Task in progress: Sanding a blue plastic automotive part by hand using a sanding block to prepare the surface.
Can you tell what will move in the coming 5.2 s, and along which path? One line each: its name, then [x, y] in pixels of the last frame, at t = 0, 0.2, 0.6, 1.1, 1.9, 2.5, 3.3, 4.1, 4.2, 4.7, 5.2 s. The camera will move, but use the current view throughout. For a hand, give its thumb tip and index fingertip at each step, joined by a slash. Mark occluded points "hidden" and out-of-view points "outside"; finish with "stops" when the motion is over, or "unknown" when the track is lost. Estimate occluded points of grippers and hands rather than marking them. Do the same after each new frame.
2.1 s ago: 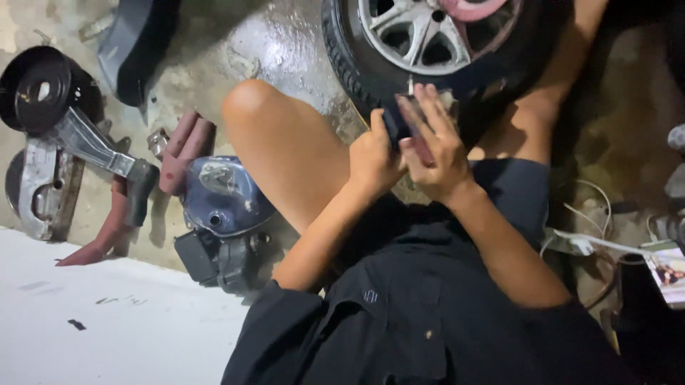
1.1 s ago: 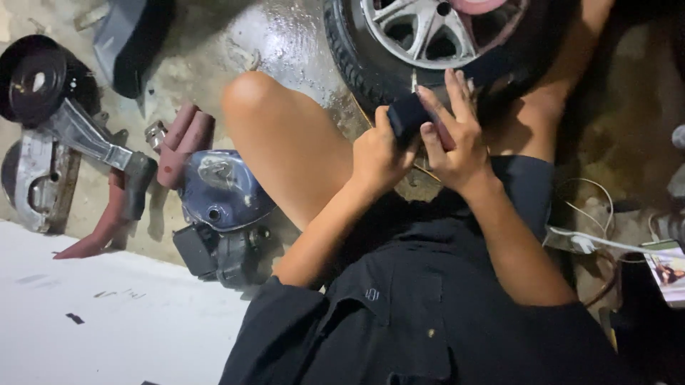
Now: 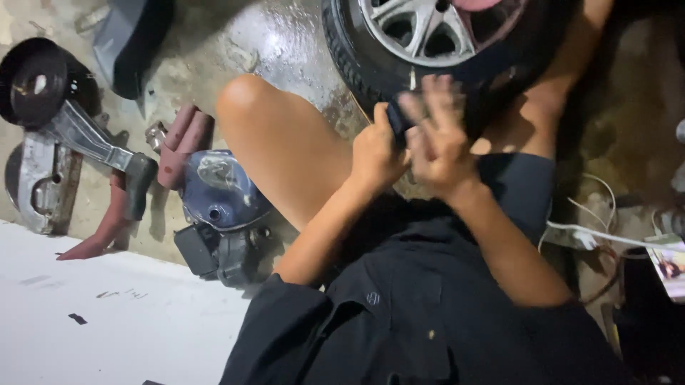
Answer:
long dark blue plastic part: [447, 93] [446, 95] [456, 80] [457, 80] [460, 81] [454, 81] [456, 80] [458, 81] [457, 82] [455, 78] [463, 86]
reddish sandpaper block: [424, 126] [446, 119] [418, 127] [416, 128] [419, 127] [413, 126] [415, 126] [418, 125] [433, 120] [414, 127] [465, 122]
right hand: [410, 133]/[402, 98] [426, 122]/[415, 91] [402, 136]/[388, 103] [398, 136]/[390, 99] [404, 134]/[396, 97] [396, 135]/[384, 100] [398, 131]/[387, 98] [402, 136]/[390, 102] [420, 126]/[405, 98] [398, 135]/[385, 104] [450, 120]/[441, 78]

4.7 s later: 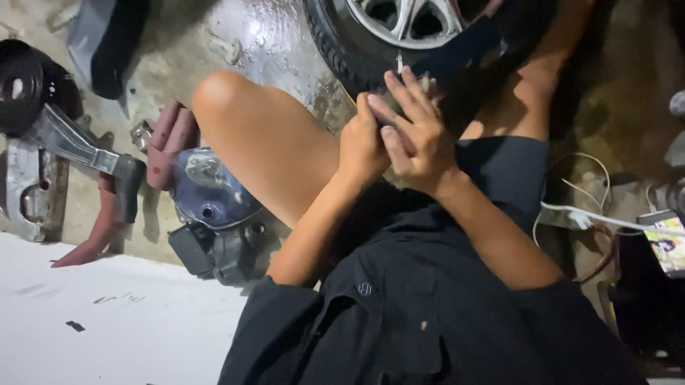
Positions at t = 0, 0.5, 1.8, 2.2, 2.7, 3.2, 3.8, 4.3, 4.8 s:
long dark blue plastic part: [441, 68] [447, 77] [412, 65] [404, 75] [407, 64] [410, 65] [409, 60] stops
reddish sandpaper block: [401, 122] [451, 115] [414, 99] [422, 99] [426, 93] [427, 92] [404, 108] stops
left hand: [388, 130]/[372, 106] [391, 142]/[364, 110] [391, 139]/[372, 129] [386, 144]/[373, 124] [390, 140]/[378, 119] [387, 144]/[375, 115] [387, 135]/[373, 113] stops
right hand: [385, 131]/[371, 100] [436, 113]/[425, 70] [396, 131]/[372, 100] [410, 120]/[386, 90] [409, 107]/[391, 83] [407, 107]/[394, 83] [384, 136]/[366, 108] stops

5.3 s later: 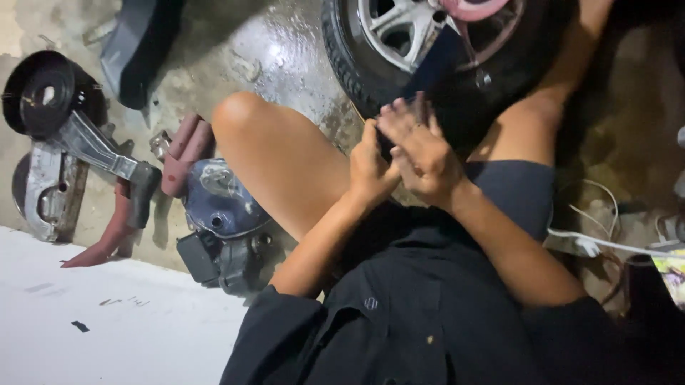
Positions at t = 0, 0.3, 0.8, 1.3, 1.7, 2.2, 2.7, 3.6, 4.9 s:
long dark blue plastic part: [424, 81] [421, 81] [418, 82] [418, 80] [413, 84] [428, 77] [430, 83] [426, 88] [408, 95]
reddish sandpaper block: [415, 124] [414, 125] [412, 126] [408, 127] [474, 95] [472, 112] [476, 110] [474, 108] [439, 109]
left hand: [398, 153]/[385, 128] [396, 158]/[381, 130] [398, 151]/[382, 126] [394, 152]/[380, 128] [394, 140]/[380, 119] [387, 149]/[370, 130] [392, 153]/[373, 137] [394, 154]/[375, 137] [398, 147]/[381, 131]
right hand: [393, 150]/[375, 121] [397, 145]/[378, 122] [393, 149]/[374, 124] [390, 148]/[367, 124] [463, 89]/[455, 68] [454, 109]/[462, 70] [467, 106]/[472, 73] [466, 106]/[472, 76] [430, 120]/[406, 96]

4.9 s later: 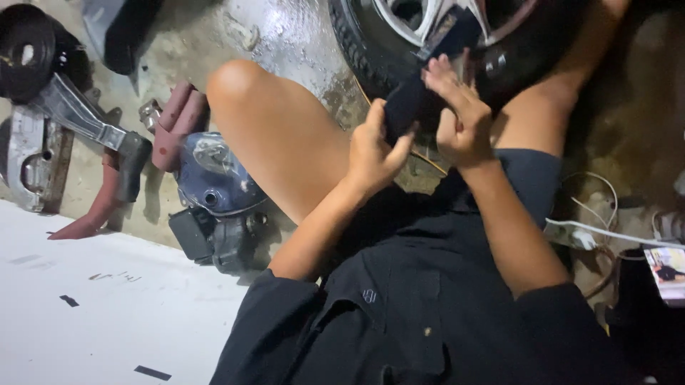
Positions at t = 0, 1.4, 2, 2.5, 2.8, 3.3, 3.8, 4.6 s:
long dark blue plastic part: [426, 77] [436, 72] [438, 69] [438, 70] [438, 70] [435, 81] [481, 67] [448, 60]
reddish sandpaper block: [458, 94] [455, 99] [437, 110] [442, 107] [434, 115] [473, 92] [488, 101] [439, 103]
right hand: [447, 106]/[424, 78] [437, 101]/[426, 84] [420, 121]/[405, 109] [425, 111]/[412, 95] [414, 121]/[401, 106] [460, 83]/[445, 75] [466, 114]/[476, 80] [422, 114]/[407, 87]

